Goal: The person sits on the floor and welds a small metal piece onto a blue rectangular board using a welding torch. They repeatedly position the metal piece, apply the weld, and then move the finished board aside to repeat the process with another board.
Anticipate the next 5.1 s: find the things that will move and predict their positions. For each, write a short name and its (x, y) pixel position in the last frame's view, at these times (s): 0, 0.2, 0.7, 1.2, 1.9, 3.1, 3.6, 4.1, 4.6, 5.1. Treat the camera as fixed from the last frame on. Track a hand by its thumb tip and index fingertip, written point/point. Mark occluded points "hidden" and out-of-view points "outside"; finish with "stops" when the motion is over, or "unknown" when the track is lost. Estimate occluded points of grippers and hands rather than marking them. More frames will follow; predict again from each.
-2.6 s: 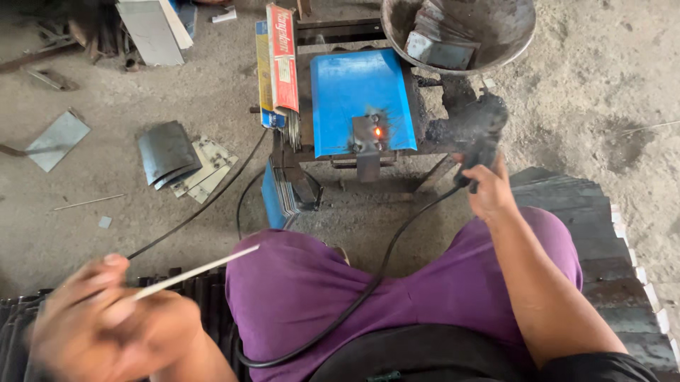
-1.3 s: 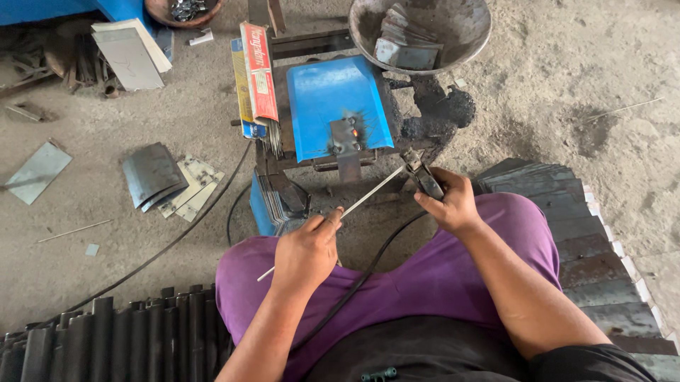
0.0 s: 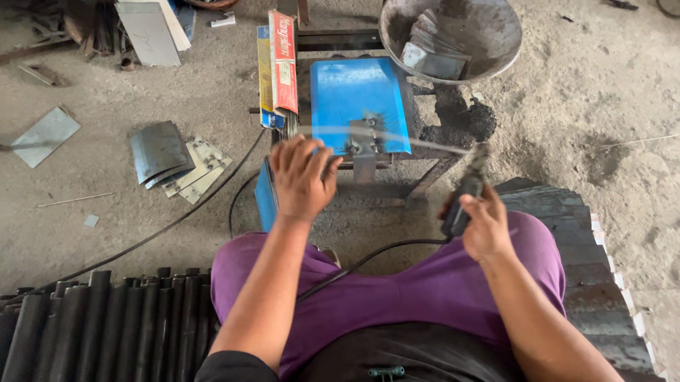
black welding electrode holder: (466, 193) (508, 187) (472, 215) (457, 215) (434, 211) (364, 210) (361, 205) (361, 201) (365, 201) (367, 202)
thin welding rod: (382, 135) (447, 107) (420, 149) (413, 148) (393, 157) (349, 159) (345, 161) (346, 155) stops
left hand: (336, 157)/(324, 153) (354, 188)/(351, 192) (379, 179)/(376, 189) (382, 175)/(382, 185) (408, 233)/(406, 224) (399, 208)/(396, 195) (388, 218)/(385, 207) (390, 221)/(387, 214) (392, 222)/(389, 216) (387, 227)/(388, 213)
right hand: (464, 197)/(465, 175) (489, 193)/(503, 168) (440, 242)/(478, 191) (429, 239)/(469, 185) (419, 236)/(441, 180) (371, 238)/(368, 189) (365, 233)/(366, 183) (368, 234)/(366, 179) (369, 229)/(367, 174) (371, 227)/(367, 173)

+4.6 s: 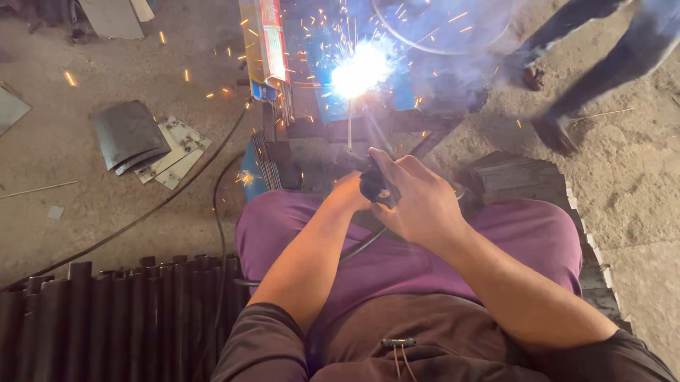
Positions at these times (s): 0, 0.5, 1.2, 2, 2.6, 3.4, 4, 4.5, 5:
black welding electrode holder: (372, 178) (374, 178) (378, 175) (371, 189) (368, 187) (369, 186) (374, 186) (383, 182) (385, 184)
left hand: (386, 197)/(383, 191) (382, 203)/(382, 189) (388, 193)/(386, 185) (381, 189)/(376, 182) (385, 181)/(379, 173) (382, 189)/(378, 179) (381, 191)/(378, 181) (383, 194)/(379, 185) (372, 194)/(374, 183)
right hand: (376, 207)/(374, 149) (378, 205)/(374, 147) (380, 203)/(382, 141) (380, 220)/(375, 166) (376, 220)/(370, 164) (375, 219)/(370, 161) (377, 213)/(377, 158) (380, 211)/(385, 149) (384, 214)/(387, 154)

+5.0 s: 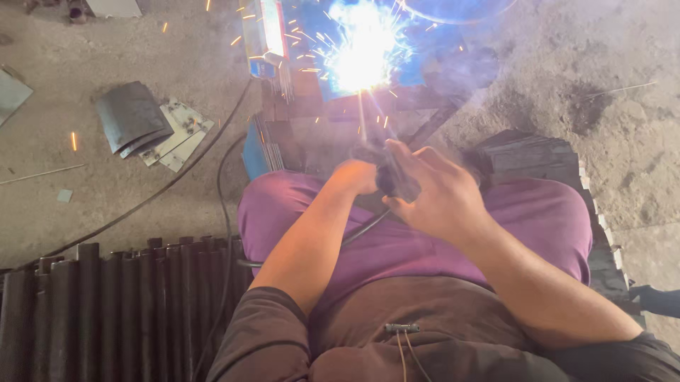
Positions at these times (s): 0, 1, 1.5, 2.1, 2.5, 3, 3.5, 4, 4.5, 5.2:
black welding electrode holder: (390, 170) (467, 108) (524, 117) (514, 97) (501, 85) (485, 89) (480, 92) (483, 87) (480, 91) (477, 89)
thin welding rod: (362, 110) (476, 62) (518, 44) (465, 24) (431, 42) (418, 54) (414, 59) (423, 55) (420, 60) (420, 61)
blue board with metal bracket: (363, 45) (363, 45) (361, 53) (339, 72) (346, 67) (354, 78) (401, 67) stops
left hand: (379, 180)/(381, 168) (377, 180)/(369, 164) (350, 136)/(357, 139) (303, 158)/(317, 162) (286, 143)/(309, 150) (264, 126)/(281, 143) (297, 138)/(297, 134) (492, 286)/(494, 277) (486, 305)/(486, 315) (281, 144)/(287, 137)
right hand: (388, 202)/(392, 138) (441, 133)/(466, 104) (559, 99)/(522, 105) (524, 95)/(505, 104) (485, 110)/(501, 77) (466, 119)/(491, 86) stops

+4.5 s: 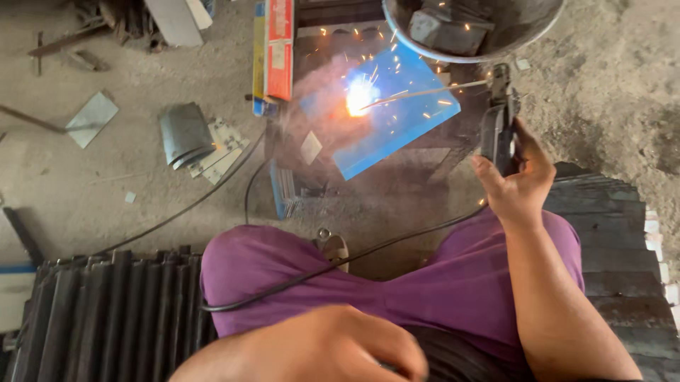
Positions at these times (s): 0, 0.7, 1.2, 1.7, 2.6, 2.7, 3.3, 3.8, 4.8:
black welding electrode holder: (498, 123) (496, 120) (499, 121) (494, 124) (494, 122) (496, 123) (494, 122) (573, 162) (589, 266)
thin welding rod: (427, 91) (430, 91) (429, 88) (432, 94) (433, 93) (434, 93) (430, 91) (520, 70) (488, 202)
left hand: outside (296, 172)/(303, 165) (302, 186)/(303, 184) (304, 188)/(301, 184) (305, 186)/(303, 182) (305, 187)/(302, 183) (318, 194)/(317, 190) (360, 264)/(357, 255) (302, 153)/(308, 160)
right hand: (476, 156)/(508, 119) (480, 155)/(513, 116) (480, 155)/(511, 122) (478, 157)/(503, 120) (479, 155)/(503, 121) (479, 155)/(501, 122) (476, 152)/(505, 113) (615, 157)/(571, 149) (598, 269)/(604, 270)

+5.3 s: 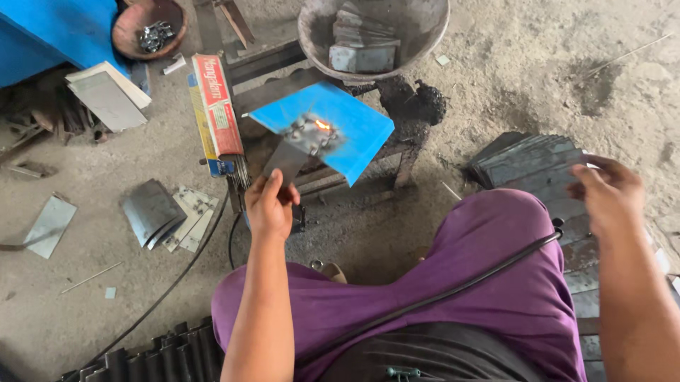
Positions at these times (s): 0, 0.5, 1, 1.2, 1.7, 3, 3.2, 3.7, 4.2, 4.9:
blue board with metal bracket: (321, 129) (358, 143) (421, 156) (499, 141) (577, 145) (441, 141) (441, 141) (446, 140) (447, 134) (439, 134)
left hand: (275, 172)/(283, 174) (273, 135)/(274, 158) (280, 82)/(299, 106) (333, 62)/(358, 95) (307, 186)/(316, 194) (253, 250)/(252, 254) (258, 252)/(257, 255) (277, 268)/(270, 265) (287, 266)/(280, 262) (280, 271)/(273, 265)
right hand: (580, 170)/(583, 162) (475, 168)/(459, 168) (484, 164)/(461, 165) (594, 171)/(576, 161) (591, 147)/(576, 157) (465, 177)/(461, 186) (464, 176)/(460, 181) (458, 167)/(453, 172) (465, 152)/(453, 157) (464, 152)/(456, 160)

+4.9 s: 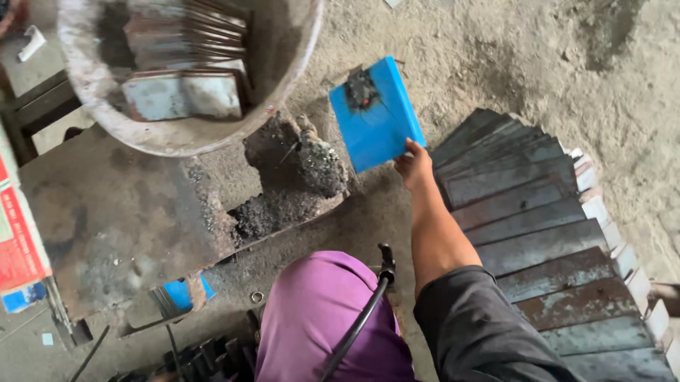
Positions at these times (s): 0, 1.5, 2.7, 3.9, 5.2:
blue board with metal bracket: (376, 115) (366, 129) stops
plain blue board: (187, 291) (187, 291) (168, 296) (170, 294) (112, 211)
left hand: (198, 373)/(192, 360) outside (201, 312)/(183, 298) (175, 309)/(179, 307) (131, 274)/(138, 253)
right hand: (409, 137)/(403, 143) (369, 298)/(357, 281) (336, 307)/(335, 293) (297, 339)/(298, 319) (251, 347)/(248, 330)

